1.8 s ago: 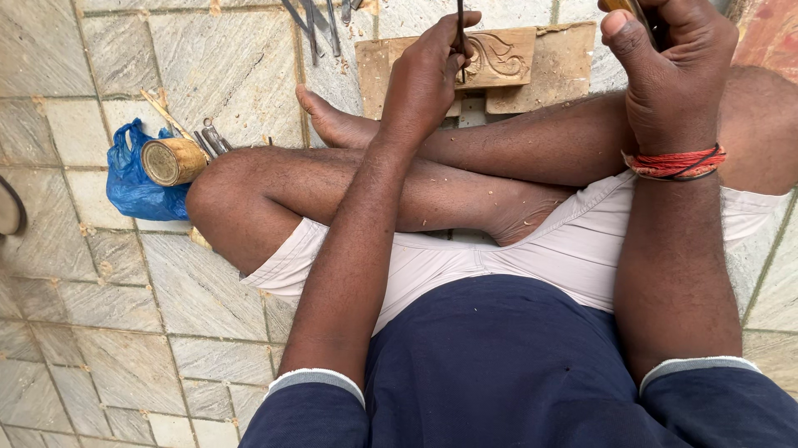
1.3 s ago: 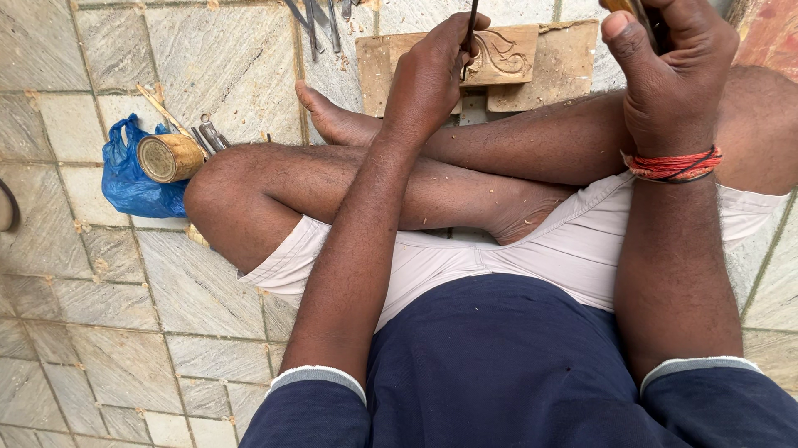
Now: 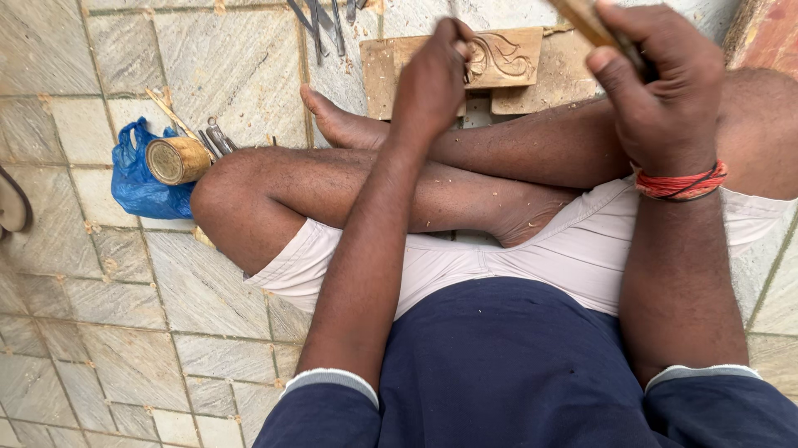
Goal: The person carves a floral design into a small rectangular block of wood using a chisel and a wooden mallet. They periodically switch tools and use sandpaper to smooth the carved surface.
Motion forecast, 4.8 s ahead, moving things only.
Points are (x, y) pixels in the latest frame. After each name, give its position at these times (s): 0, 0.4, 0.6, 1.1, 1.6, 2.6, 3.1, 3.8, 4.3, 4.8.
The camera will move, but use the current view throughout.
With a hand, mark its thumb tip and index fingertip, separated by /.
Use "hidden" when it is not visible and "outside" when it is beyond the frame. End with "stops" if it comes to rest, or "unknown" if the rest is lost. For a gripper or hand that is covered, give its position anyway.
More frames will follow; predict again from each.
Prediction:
wooden mallet stick: (591, 22) (625, 20) (614, 19) (523, 22) (599, 25) (603, 27) (620, 27) stops
thin dark chisel: (454, 17) (459, 28) (462, 29) (466, 36) hidden hidden (402, 84) (424, 71) (413, 64) (407, 53)
left hand: (456, 48)/(460, 43) (470, 50)/(469, 40) (471, 51)/(471, 40) (475, 57)/(471, 48) (425, 80)/(439, 76) (461, 79)/(482, 67) (435, 72)/(442, 65) (456, 61)/(460, 56) (449, 59)/(428, 38) (447, 56)/(434, 44)
right hand: (588, 45)/(603, 18) (610, 41)/(626, 3) (610, 51)/(620, 14) (567, 68)/(572, 41) (599, 59)/(605, 25) (605, 42)/(616, 13) (612, 55)/(616, 26) (609, 46)/(616, 16) (609, 46)/(615, 14) (609, 43)/(619, 20)

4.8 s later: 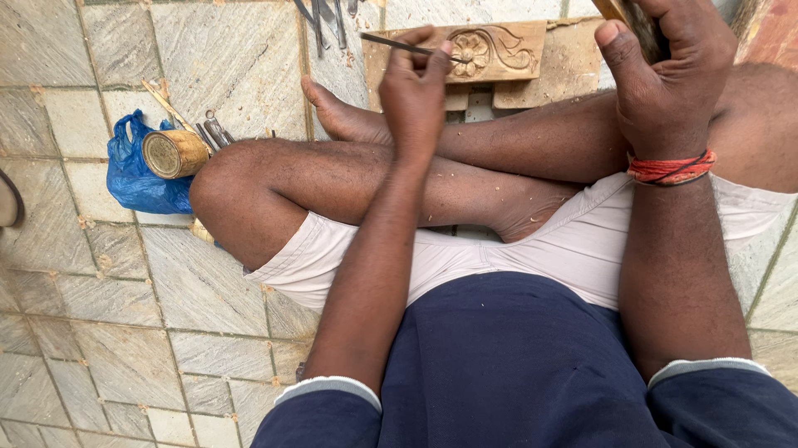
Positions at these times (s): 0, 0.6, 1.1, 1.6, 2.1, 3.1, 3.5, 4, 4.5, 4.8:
wooden mallet stick: (627, 17) outside outside outside outside outside outside outside (643, 1) (556, 19)
thin dark chisel: (407, 46) hidden hidden hidden hidden outside stops
narrow chisel with shiny tip: (340, 22) (340, 22) (340, 22) (340, 22) (340, 22) (340, 22) outside (420, 65) stops
left hand: (447, 49)/(433, 38) (283, 14)/(286, 18) (276, 10)/(280, 28) (284, 6)/(281, 28) (278, 16)/(274, 21) (341, 9)/(330, 6) outside (444, 59)/(431, 57) (448, 61)/(436, 60) (448, 61)/(436, 62)
right hand: (613, 34)/(622, 11) outside outside outside outside outside outside outside (644, 5)/outside (556, 49)/(564, 18)

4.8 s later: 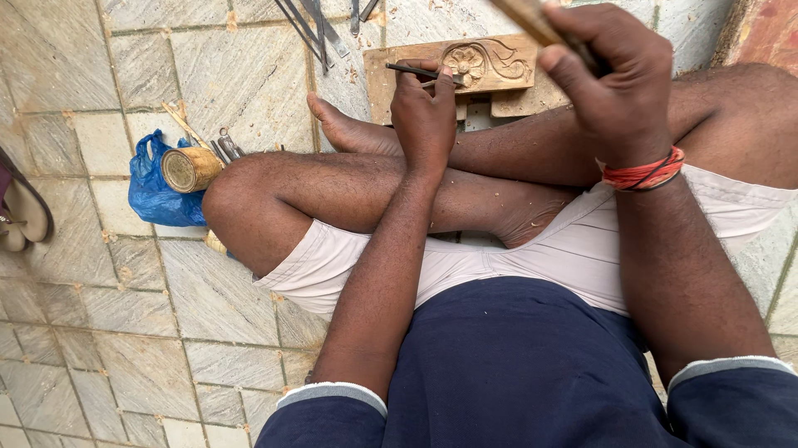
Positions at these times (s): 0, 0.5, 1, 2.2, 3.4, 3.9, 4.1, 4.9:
wooden mallet stick: (539, 21) (377, 58) (393, 64) (372, 51) outside outside outside outside
narrow chisel with shiny tip: (421, 72) hidden hidden (404, 79) (358, 64) (272, 18) (251, 7) (265, 33)
left hand: (444, 70)/(433, 71) (443, 79)/(431, 78) (444, 78)/(434, 79) (446, 72)/(436, 75) (438, 48)/(424, 45) (294, 47)/(295, 48) (294, 46)/(296, 49) (312, 34)/(306, 47)
right hand: (540, 48)/(546, 20) (456, 85)/(451, 59) (459, 80)/(464, 60) (467, 69)/(455, 44) (532, 32)/(533, 2) outside outside outside

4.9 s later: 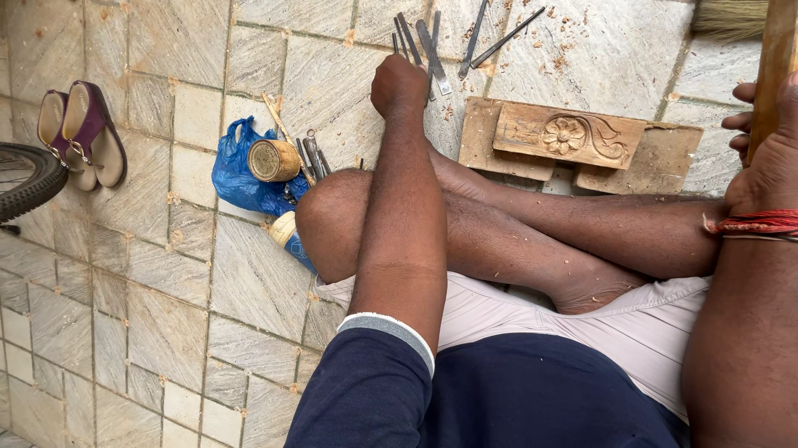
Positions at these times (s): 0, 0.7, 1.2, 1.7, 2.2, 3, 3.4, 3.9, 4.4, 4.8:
wooden mallet stick: (776, 72) (768, 61) (766, 99) (757, 108) (553, 105) (512, 145) (519, 152) (519, 150) (526, 147) (772, 167)
flat dark chisel: (410, 40) (416, 38) (497, 82) (515, 134) (517, 139) hidden hidden hidden hidden (543, 105)
left hand: (418, 70)/(408, 79) (429, 64)/(414, 76) (503, 85)/(499, 80) (541, 139)/(529, 137) (545, 143)/(534, 141) (547, 147)/(527, 141) (543, 144)/(525, 142) (542, 149)/(526, 149) (538, 140)/(525, 142) (537, 98)/(548, 94)
right hand: (789, 94)/(755, 96) (784, 89)/(768, 75) (791, 88)/(772, 83) (750, 100)/(737, 100) (623, 155)/(629, 124) (572, 177)/(563, 147) (572, 173)/(565, 146) (575, 168)/(569, 146) (592, 173)/(598, 155) outside/(750, 177)

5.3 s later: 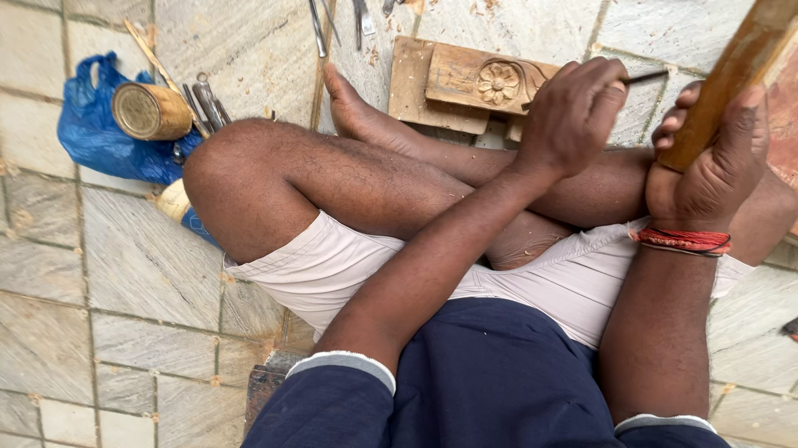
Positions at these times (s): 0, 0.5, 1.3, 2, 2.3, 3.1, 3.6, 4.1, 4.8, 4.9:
wooden mallet stick: (738, 72) (710, 81) (708, 97) (703, 91) (703, 83) (720, 14) outside stops
flat dark chisel: (630, 81) (574, 82) (576, 81) (575, 78) (578, 78) (662, 99) (644, 52) (628, 7) outside outside
left hand: (618, 77)/(616, 91) (612, 65)/(605, 70) (610, 70)/(607, 71) (603, 70)/(601, 67) (609, 72)/(602, 74) (663, 91)/(639, 97) (615, 177)/(607, 164) (627, 120)/(618, 97) outside outside
right hand: (755, 110)/(715, 103) (740, 119)/(701, 115) (740, 127)/(698, 127) (674, 124)/(704, 90) (670, 137)/(705, 102) (704, 78)/(721, 44) (612, 35)/outside outside/(641, 19) outside outside

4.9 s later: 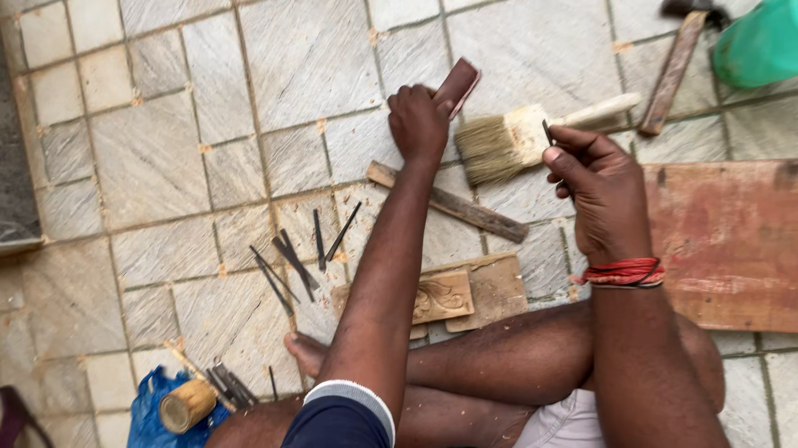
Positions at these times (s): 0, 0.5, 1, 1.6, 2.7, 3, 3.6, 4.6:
flat dark chisel: (554, 147) (520, 235) (493, 307) (491, 289) (497, 291) (493, 277) (491, 278) (495, 291)
reddish-brown sandpaper block: (455, 88) (432, 292) (431, 290) (435, 279) (433, 284) stops
left hand: (449, 105)/(429, 98) (432, 301)/(421, 299) (435, 310)/(408, 300) (443, 308)/(428, 268) (437, 301)/(423, 268) stops
right hand: (545, 152)/(550, 129) (484, 206)/(484, 194) (443, 302)/(445, 300) (452, 286)/(453, 285) (450, 283)/(451, 287) (453, 286)/(456, 289) (448, 281)/(453, 285) (450, 291)/(456, 293)

